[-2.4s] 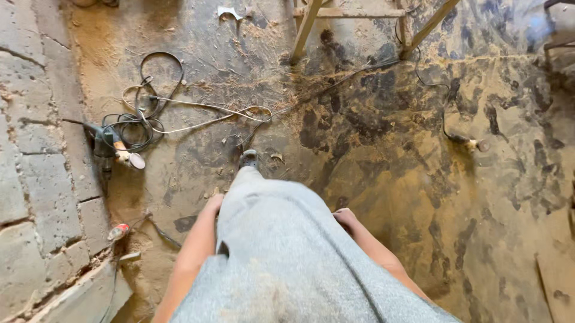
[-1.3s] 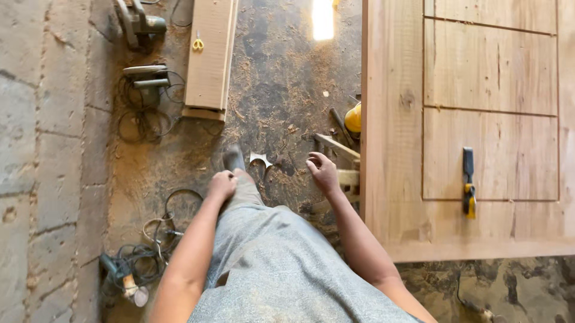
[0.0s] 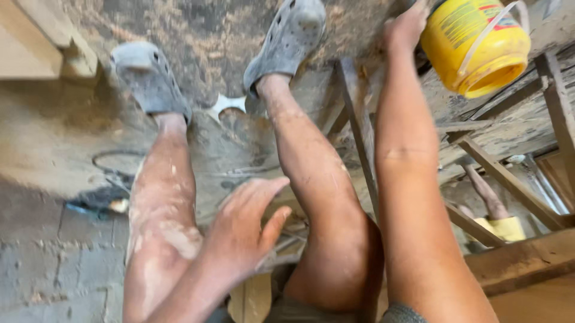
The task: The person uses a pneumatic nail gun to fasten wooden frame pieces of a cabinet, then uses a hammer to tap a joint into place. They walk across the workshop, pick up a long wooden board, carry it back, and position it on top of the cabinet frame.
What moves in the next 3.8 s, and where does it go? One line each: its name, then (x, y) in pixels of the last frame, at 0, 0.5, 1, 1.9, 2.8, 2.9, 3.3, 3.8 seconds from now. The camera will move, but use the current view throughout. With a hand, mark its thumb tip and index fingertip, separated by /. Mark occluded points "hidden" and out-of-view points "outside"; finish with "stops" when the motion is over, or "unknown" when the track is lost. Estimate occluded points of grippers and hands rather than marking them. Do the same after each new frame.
claw hammer with dark handle: (419, 56) (371, 85) outside outside (319, 269) (328, 269) (347, 276) (343, 284)
left hand: (285, 207)/(283, 175) (269, 179)/(268, 163) (220, 295)/(217, 266) (290, 293)/(281, 284) (363, 253)/(361, 247) (370, 249)/(368, 243) (385, 239)/(386, 234) (366, 251)/(366, 247)
right hand: (397, 11)/outside (321, 73)/(329, 58) outside (279, 316)/(274, 316) (317, 258)/(313, 255) (327, 259)/(322, 257) (346, 267)/(346, 266) (340, 277)/(340, 274)

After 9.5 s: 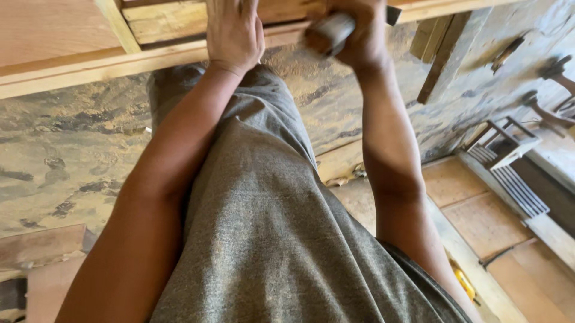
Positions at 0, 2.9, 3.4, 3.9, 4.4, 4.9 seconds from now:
claw hammer with dark handle: (346, 27) outside (436, 37) (363, 96) (357, 102) (352, 54)
right hand: (326, 12)/(338, 21) (298, 15)/(304, 2) (472, 33)/(432, 28) (364, 86)/(353, 89) (358, 87)/(350, 100) unknown

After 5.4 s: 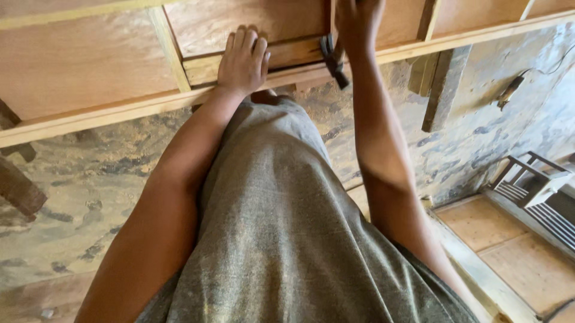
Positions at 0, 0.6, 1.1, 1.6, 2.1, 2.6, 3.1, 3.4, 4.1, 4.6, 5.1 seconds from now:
claw hammer with dark handle: (341, 38) (353, 51) (393, 44) (339, 119) (336, 159) (358, 196) (345, 164) (372, 151) hidden hidden hidden
left hand: (269, 54)/(263, 40) (270, 53)/(263, 41) (271, 52)/(265, 39) (267, 56)/(262, 42) (291, 114)/(297, 114) (310, 129)/(314, 128) (328, 132)/(330, 126) (354, 161)/(364, 147) unknown
right hand: outside outside/(384, 22) (424, 11)/(403, 27) (345, 105)/(338, 117) (344, 148)/(337, 156) (366, 185)/(357, 194) (361, 166)/(358, 173) (384, 154)/(378, 153) (372, 117)/(364, 113) (371, 97)/(367, 94) (357, 90)/(355, 87)

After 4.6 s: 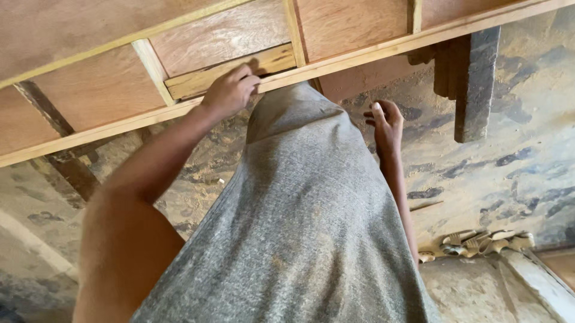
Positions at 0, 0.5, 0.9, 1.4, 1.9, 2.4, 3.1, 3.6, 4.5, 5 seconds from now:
left hand: (256, 83)/(259, 83) (257, 71)/(253, 72) (255, 68)/(254, 68) (347, 47)/(345, 45) (330, 102)/(331, 93) (229, 199)/(228, 197) (143, 234)/(148, 232) (27, 227)/(40, 224) outside outside
right hand: (376, 104)/(374, 101) (362, 98)/(361, 95) (363, 106)/(362, 106) (377, 103)/(375, 102) (346, 119)/(350, 127) (290, 93)/(300, 98) (97, 174)/(103, 166) outside outside outside

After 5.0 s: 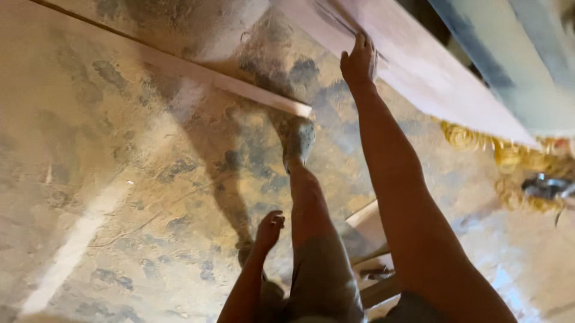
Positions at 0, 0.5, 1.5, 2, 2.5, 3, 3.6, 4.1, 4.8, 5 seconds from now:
long plywood board: (341, 20) (205, 20) outside outside outside outside outside outside outside outside
left hand: (293, 203)/(290, 195) (263, 192)/(254, 178) outside outside outside outside outside outside outside outside
right hand: (334, 40)/(362, 7) (313, 105)/(321, 112) outside outside outside outside outside outside outside outside

